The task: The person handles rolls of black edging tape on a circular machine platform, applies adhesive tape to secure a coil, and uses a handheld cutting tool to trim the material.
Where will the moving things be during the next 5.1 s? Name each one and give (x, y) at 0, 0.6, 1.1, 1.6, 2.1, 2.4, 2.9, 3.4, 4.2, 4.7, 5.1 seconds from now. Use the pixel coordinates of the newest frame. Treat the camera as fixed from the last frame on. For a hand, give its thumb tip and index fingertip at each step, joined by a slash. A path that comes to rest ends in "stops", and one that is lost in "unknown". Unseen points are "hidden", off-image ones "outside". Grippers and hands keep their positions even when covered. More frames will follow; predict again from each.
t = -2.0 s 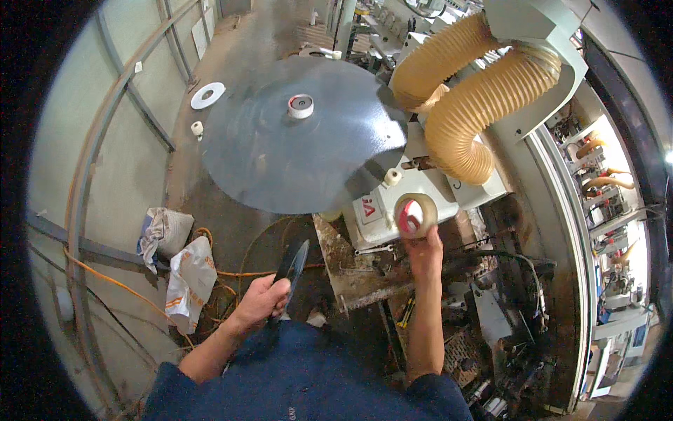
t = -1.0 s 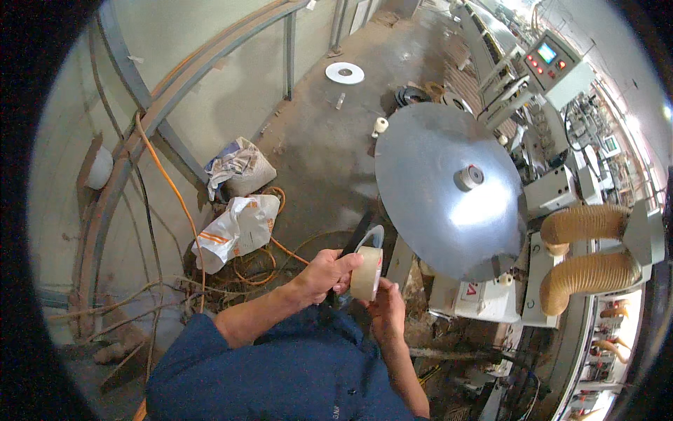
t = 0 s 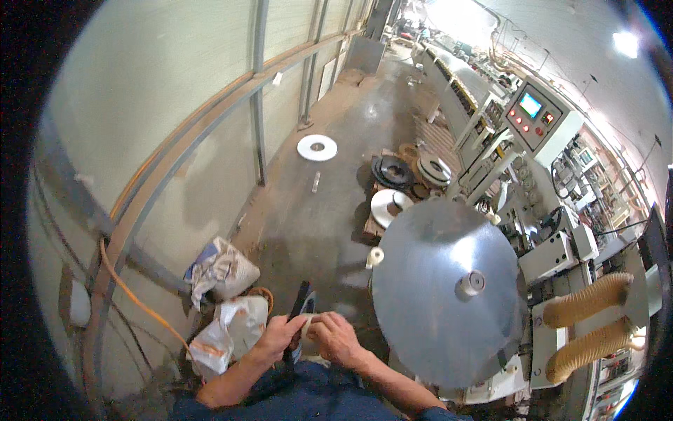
black edging tape coil: (299, 316) (333, 226) (352, 183) (355, 143) (383, 172) (389, 185) (394, 175) (377, 149) (369, 167) (364, 178) (359, 175)
clear adhesive tape roll: (307, 326) (336, 247) (349, 197) (349, 173) (357, 187) (357, 199) (363, 192) (356, 177) (371, 151) (368, 155) (373, 158)
left hand: (305, 316)/(305, 328) (338, 229)/(334, 239) (355, 186)/(348, 194) (350, 143)/(345, 153) (374, 168)/(373, 174) (381, 180)/(375, 183) (383, 173)/(379, 178) (368, 150)/(360, 155) (353, 171)/(356, 177) (351, 172)/(351, 181) (354, 170)/(349, 179)
right hand: (315, 336)/(313, 329) (345, 233)/(349, 231) (360, 194)/(360, 193) (361, 165)/(358, 168) (374, 181)/(371, 183) (377, 194)/(373, 197) (374, 186)/(377, 189) (363, 167)/(368, 170) (384, 150)/(390, 152) (354, 166)/(391, 152) (365, 164)/(380, 160)

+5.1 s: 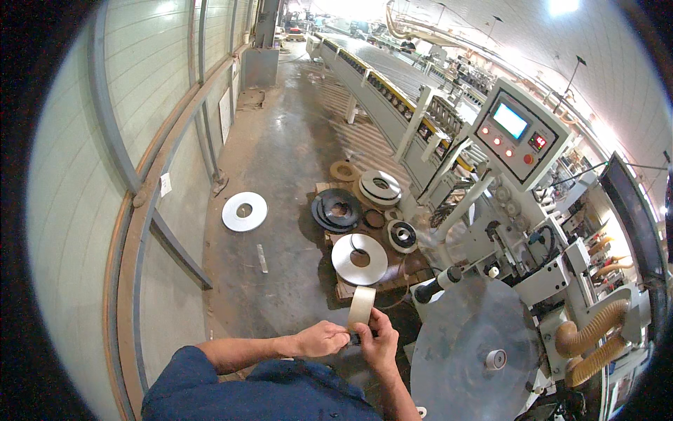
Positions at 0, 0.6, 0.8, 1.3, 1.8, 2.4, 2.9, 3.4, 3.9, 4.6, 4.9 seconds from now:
black edging tape coil: (353, 339) (351, 340) (354, 341) (354, 335) (357, 317) (343, 317) (380, 345) (399, 404) outside outside outside
clear adhesive tape roll: (361, 308) (357, 320) (353, 324) (353, 322) (353, 316) (328, 354) (356, 390) outside outside outside outside
left hand: (345, 339)/(344, 347) (358, 347)/(343, 342) (357, 352)/(340, 342) (359, 349)/(356, 330) (352, 323)/(353, 309) (333, 325)/(334, 314) (365, 365)/(372, 350) (372, 409)/(390, 402) outside outside outside
right hand: (355, 325)/(370, 306) (359, 324)/(365, 325) (356, 330)/(360, 333) (368, 318)/(367, 326) (365, 326)/(361, 305) (337, 326)/(325, 330) (377, 361)/(360, 366) (393, 411)/(377, 409) outside outside outside

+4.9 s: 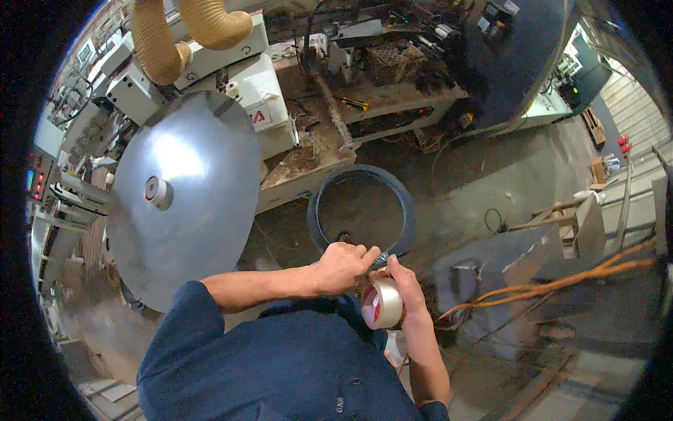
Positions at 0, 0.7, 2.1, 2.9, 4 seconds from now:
black edging tape coil: (362, 216) (260, 144) (228, 170) (220, 202) (236, 164)
clear adhesive tape roll: (382, 303) (345, 192) (307, 189) hidden (301, 207)
yellow and black utility knife: (354, 103) (354, 103) (354, 103) (354, 113) (283, 105)
left hand: (365, 273)/(376, 253) (313, 189)/(306, 166) (229, 207)/(215, 204) (368, 124)/(358, 126) (283, 131)/(274, 117)
right hand: (391, 258)/(376, 275) (317, 168)/(328, 180) (271, 177)/(284, 187) (263, 236)/(249, 239) (272, 193)/(273, 194)

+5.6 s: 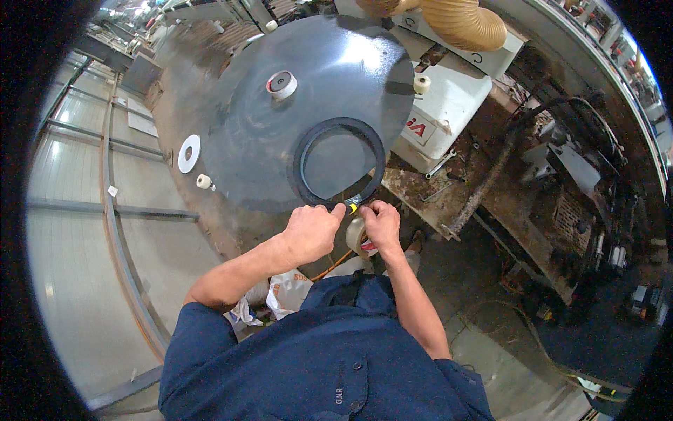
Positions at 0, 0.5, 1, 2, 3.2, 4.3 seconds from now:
clear adhesive tape roll: (363, 236) (398, 223) (445, 243) (438, 228) (419, 263) (431, 249)
yellow and black utility knife: (348, 209) (337, 226) (405, 229) (453, 192) stops
left hand: (326, 231)/(337, 208) (315, 245)/(328, 224) (395, 239)/(401, 224) (447, 242)/(442, 213) (438, 266)/(432, 241) (446, 259)/(437, 228)
right hand: (362, 210)/(365, 211) (408, 194)/(406, 199) (469, 226)/(464, 229) (455, 224)/(451, 229) (450, 259)/(450, 252) (452, 241)/(448, 217)

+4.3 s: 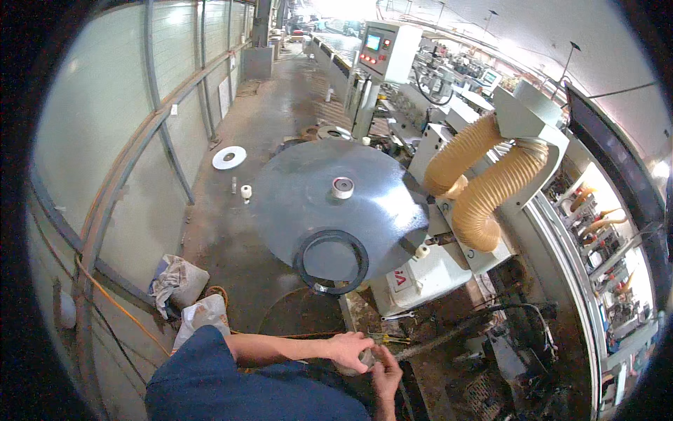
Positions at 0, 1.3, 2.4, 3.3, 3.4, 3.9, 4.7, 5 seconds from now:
black edging tape coil: (331, 262) (331, 262) (331, 262) (289, 248) (274, 249) (217, 265) (192, 232) (191, 183)
clear adhesive tape roll: (355, 360) (372, 343) (419, 369) hidden hidden hidden hidden hidden
left hand: (363, 370)/(369, 348) (376, 359)/(367, 354) (326, 304)/(331, 283) (274, 244)/(275, 249) (256, 238)/(259, 245) (213, 277)/(204, 272) (186, 234)/(187, 228) (185, 188)/(184, 179)
right hand: (375, 363)/(382, 346) (385, 355)/(386, 354) (418, 370)/(420, 371) (431, 362)/(435, 364) (434, 361)/(437, 362) (265, 291)/(263, 273) (202, 223)/(196, 219) (199, 179)/(195, 172)

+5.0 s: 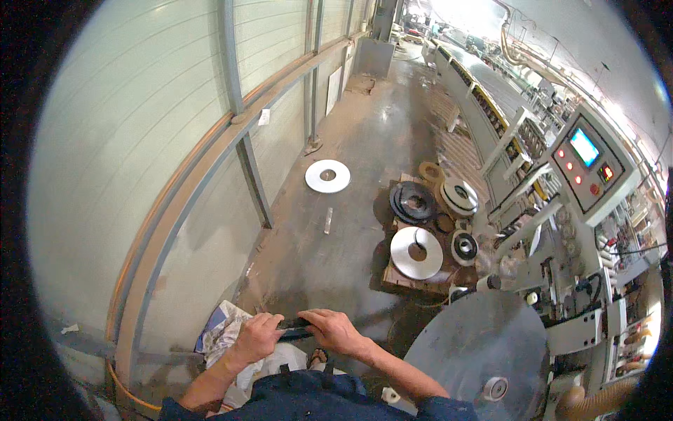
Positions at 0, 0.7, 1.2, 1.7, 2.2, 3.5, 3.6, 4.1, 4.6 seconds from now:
black edging tape coil: (293, 329) (348, 195) (383, 138) (387, 101) (400, 80) (425, 64) (425, 64) (422, 58) (421, 53)
left hand: (281, 334)/(280, 320) (348, 198)/(352, 190) (382, 138)/(382, 137) (387, 95)/(384, 101) (403, 76)/(401, 80) (425, 62)/(423, 63) (425, 61)/(424, 63) (423, 57)/(421, 58) (421, 51)/(420, 53)
right hand: (310, 331)/(301, 314) (360, 197)/(358, 187) (385, 135)/(386, 133) (389, 100)/(389, 96) (403, 78)/(403, 78) (426, 63)/(426, 61) (427, 63)/(426, 62) (424, 58)/(423, 57) (422, 53)/(421, 52)

